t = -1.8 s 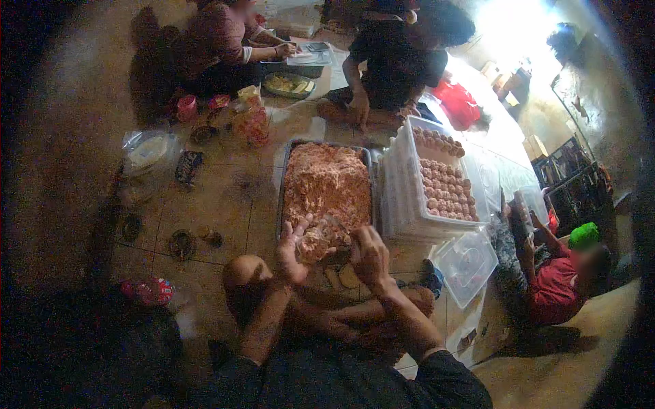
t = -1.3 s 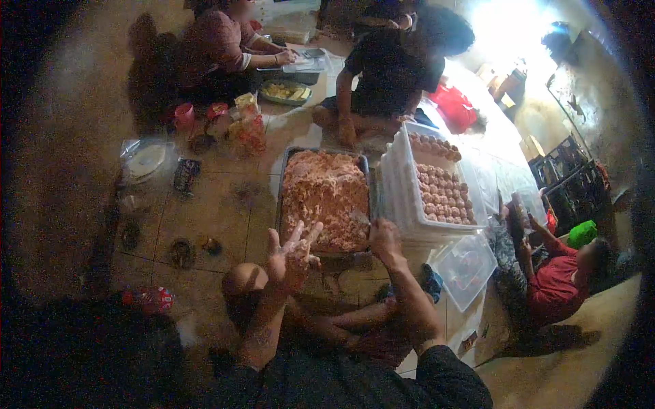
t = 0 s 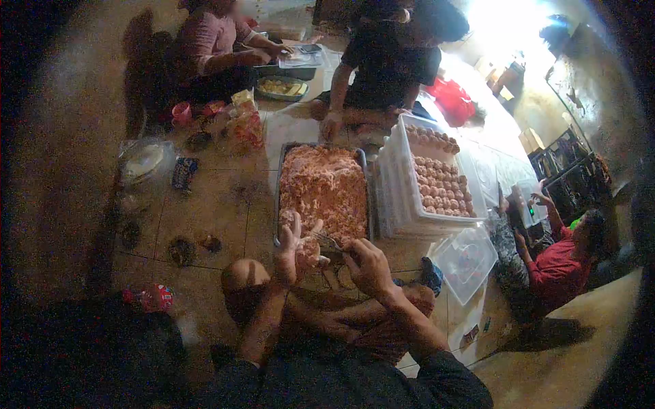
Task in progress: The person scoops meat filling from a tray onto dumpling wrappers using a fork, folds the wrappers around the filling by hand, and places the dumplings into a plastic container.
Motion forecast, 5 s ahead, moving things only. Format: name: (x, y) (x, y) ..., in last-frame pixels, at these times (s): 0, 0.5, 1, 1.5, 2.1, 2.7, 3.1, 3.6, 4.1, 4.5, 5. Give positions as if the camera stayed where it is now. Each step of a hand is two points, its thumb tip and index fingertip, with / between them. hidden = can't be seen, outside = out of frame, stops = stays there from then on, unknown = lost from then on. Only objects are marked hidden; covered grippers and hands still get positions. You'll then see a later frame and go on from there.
metal fork: (334, 245) (343, 233) (353, 224) (329, 256) (330, 245) (332, 250) (330, 253) (336, 259) (340, 250) (359, 240) (344, 260)
dumpling wrapper with meat filling: (309, 251) (301, 255) (297, 255) (308, 255) (302, 247) (309, 252) (304, 246) (321, 257) (331, 258) (322, 246) (329, 251)
left hand: (278, 226)/(298, 212) (267, 224)/(303, 219) (271, 227)/(312, 227) (280, 230)/(315, 229) (274, 229)/(305, 219) (284, 228)/(319, 228) (278, 226)/(311, 223) (313, 231)/(332, 239) (348, 277)/(353, 260) (342, 252)/(341, 238) (341, 256)/(340, 245)
right hand: (349, 254)/(350, 248) (354, 251)/(355, 246) (358, 231)/(360, 225) (345, 268)/(343, 258) (349, 258)/(345, 250) (348, 265)/(349, 256) (348, 267)/(346, 259) (339, 258)/(339, 258) (346, 259)/(343, 254) (368, 238)/(361, 239) (348, 260)/(340, 254)

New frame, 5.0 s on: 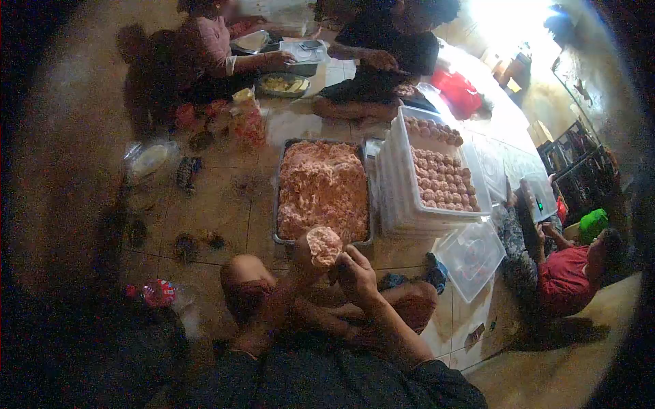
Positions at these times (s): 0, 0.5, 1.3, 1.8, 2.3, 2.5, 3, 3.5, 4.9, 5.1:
metal fork: (339, 256) (351, 235) (343, 255) (335, 250) (367, 248) (365, 244) (374, 258) (359, 226) (335, 262) (332, 264)
dumpling wrapper with meat filling: (323, 246) (312, 238) (310, 233) (301, 239) (286, 238) (297, 239) (304, 245) (289, 249) (297, 240) (294, 244)
left hand: (335, 252)/(335, 241) (327, 247)/(327, 238) (321, 244)/(320, 240) (322, 241)/(319, 239) (301, 234)/(299, 232) (311, 231)/(305, 231) (322, 249)/(315, 238) (301, 247)/(303, 238) (307, 237)/(305, 224) (315, 257)/(311, 230)
right hand: (342, 256)/(335, 250) (351, 250)/(342, 247) (346, 268)/(338, 265) (349, 257)/(345, 253) (366, 251)/(360, 255) (365, 247)/(359, 254) (375, 266)/(375, 267) (366, 232)/(366, 228) (341, 274)/(333, 273) (334, 277)/(327, 273)

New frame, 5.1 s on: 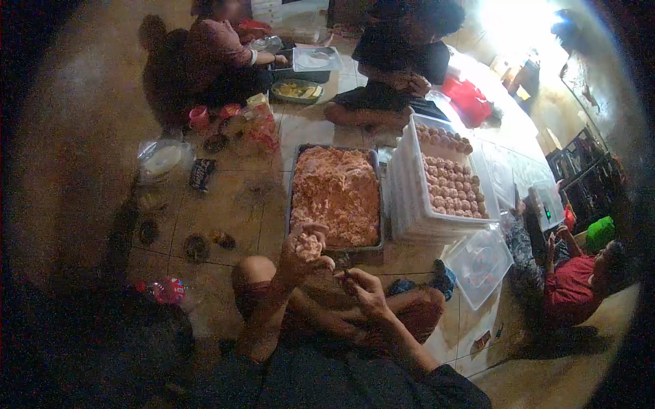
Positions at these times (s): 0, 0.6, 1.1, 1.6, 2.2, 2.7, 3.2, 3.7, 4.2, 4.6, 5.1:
metal fork: (344, 267) (336, 272) (339, 263) (349, 219) (344, 254) (344, 220) (341, 249) (326, 250) (334, 242) (342, 243) (346, 241)
dumpling wrapper with meat filling: (308, 245) (315, 252) (313, 249) (311, 262) (321, 248) (314, 246) (317, 251) (315, 247) (313, 245) (312, 244) (306, 238)
left hand: (328, 259)/(324, 232) (338, 260)/(325, 239) (324, 249)/(320, 237) (323, 272)/(320, 253) (340, 260)/(329, 241) (327, 257)/(321, 248) (334, 252)/(326, 249) (328, 255)/(323, 246) (329, 251)/(321, 244) (327, 253)/(321, 242) (327, 247)/(318, 241)
right hand: (345, 280)/(339, 275) (340, 281)/(334, 277) (361, 276)/(356, 267) (358, 240)/(359, 232) (365, 263)/(364, 258) (356, 238)/(358, 229) (365, 256)/(363, 250) (346, 262)/(344, 256) (353, 260)/(353, 253) (356, 260)/(359, 255) (365, 258)/(364, 254)

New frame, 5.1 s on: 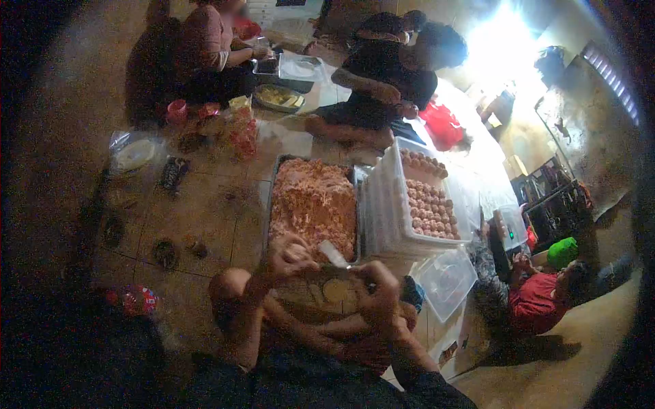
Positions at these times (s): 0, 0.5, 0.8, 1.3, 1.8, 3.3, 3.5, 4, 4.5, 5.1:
metal fork: (338, 259) (345, 259) (311, 278) (343, 259) (329, 253) (353, 261) (353, 261) (353, 261) (353, 261) (343, 251)
dumpling wrapper with meat filling: (296, 254) (287, 265) (297, 268) (288, 275) (291, 271) (413, 256) (468, 218) (441, 194) (446, 195) (446, 195)
left hand: (317, 263)/(307, 257) (309, 274)/(298, 262) (318, 275)/(305, 267) (309, 289)/(298, 281) (311, 282)/(302, 273) (377, 275)/(373, 242) (291, 260)/(297, 247) (231, 255)/(251, 251) (238, 258)/(259, 253) (345, 305)/(341, 303)
right hand: (358, 276)/(358, 272) (355, 261)/(355, 257) (328, 285)/(330, 281) (353, 262)/(356, 258) (348, 263)/(350, 258) (402, 257)/(407, 242) (461, 218)/(467, 208) (447, 185)/(445, 187) (458, 185)/(455, 178) (350, 252)/(346, 242)

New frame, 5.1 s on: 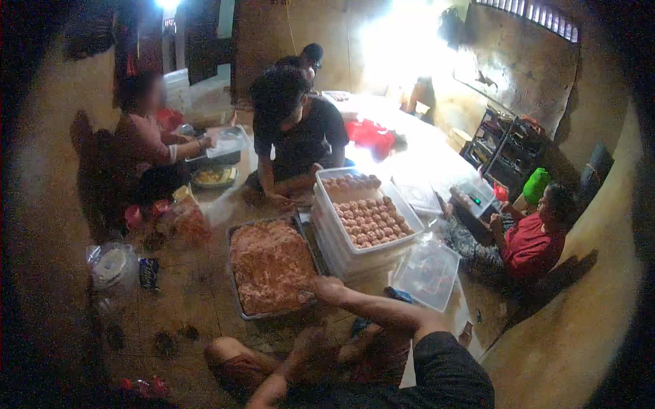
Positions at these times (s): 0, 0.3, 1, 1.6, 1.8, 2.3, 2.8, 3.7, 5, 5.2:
metal fork: (308, 290) (299, 289) (298, 242) (296, 233) (294, 244) (294, 252) (292, 281) (297, 315) (286, 329) (292, 321)
dumpling wrapper with meat filling: hidden hidden (316, 334) (330, 335) (323, 336) (299, 312) (278, 291) (276, 318) (271, 320) (273, 323)
left hand: (332, 336)/(328, 335) (328, 334)/(327, 333) (320, 333)/(311, 328) (321, 325)/(318, 323) (320, 327)/(317, 327) (271, 300)/(293, 302) (235, 294)/(267, 280) (240, 299)/(281, 295) (239, 308)/(269, 298) (241, 307)/(277, 299)
right hand: (316, 288)/(309, 281) (306, 287)/(301, 281) (306, 240)/(304, 234) (309, 235)/(306, 226) (299, 251)/(297, 247) (307, 252)/(305, 248) (309, 288)/(306, 283) (321, 313)/(309, 310) (303, 335)/(298, 327) (311, 320)/(304, 314)

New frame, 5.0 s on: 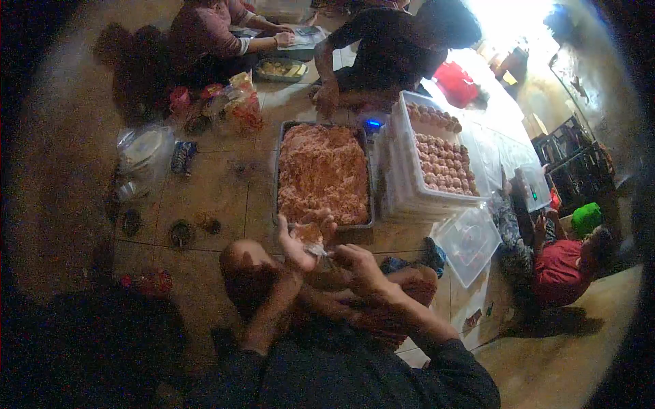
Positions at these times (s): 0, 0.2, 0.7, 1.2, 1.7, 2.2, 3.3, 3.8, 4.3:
metal fork: (321, 252) (332, 244) (351, 229) (353, 214) (350, 246) (358, 247) (362, 232) (362, 241) (358, 250)
dumpling wrapper with meat filling: (308, 236) (309, 240) (323, 238) (329, 240) (334, 230) (320, 226) (308, 232) (306, 227) (302, 229)
left hand: (275, 213)/(314, 210) (278, 213)/(323, 215) (301, 212)/(334, 222) (347, 232)/(342, 216) (353, 240)/(341, 235) (349, 238)/(334, 236) (318, 233)/(314, 234) (321, 234)/(315, 233) (329, 244)/(325, 239)
right hand: (338, 263)/(335, 253) (353, 250)/(348, 241) (358, 238)/(357, 234) (361, 232)/(360, 225) (354, 259)/(351, 251) (363, 264)/(356, 259) (362, 242)/(359, 243) (366, 240)/(364, 241) (361, 263)/(357, 264)

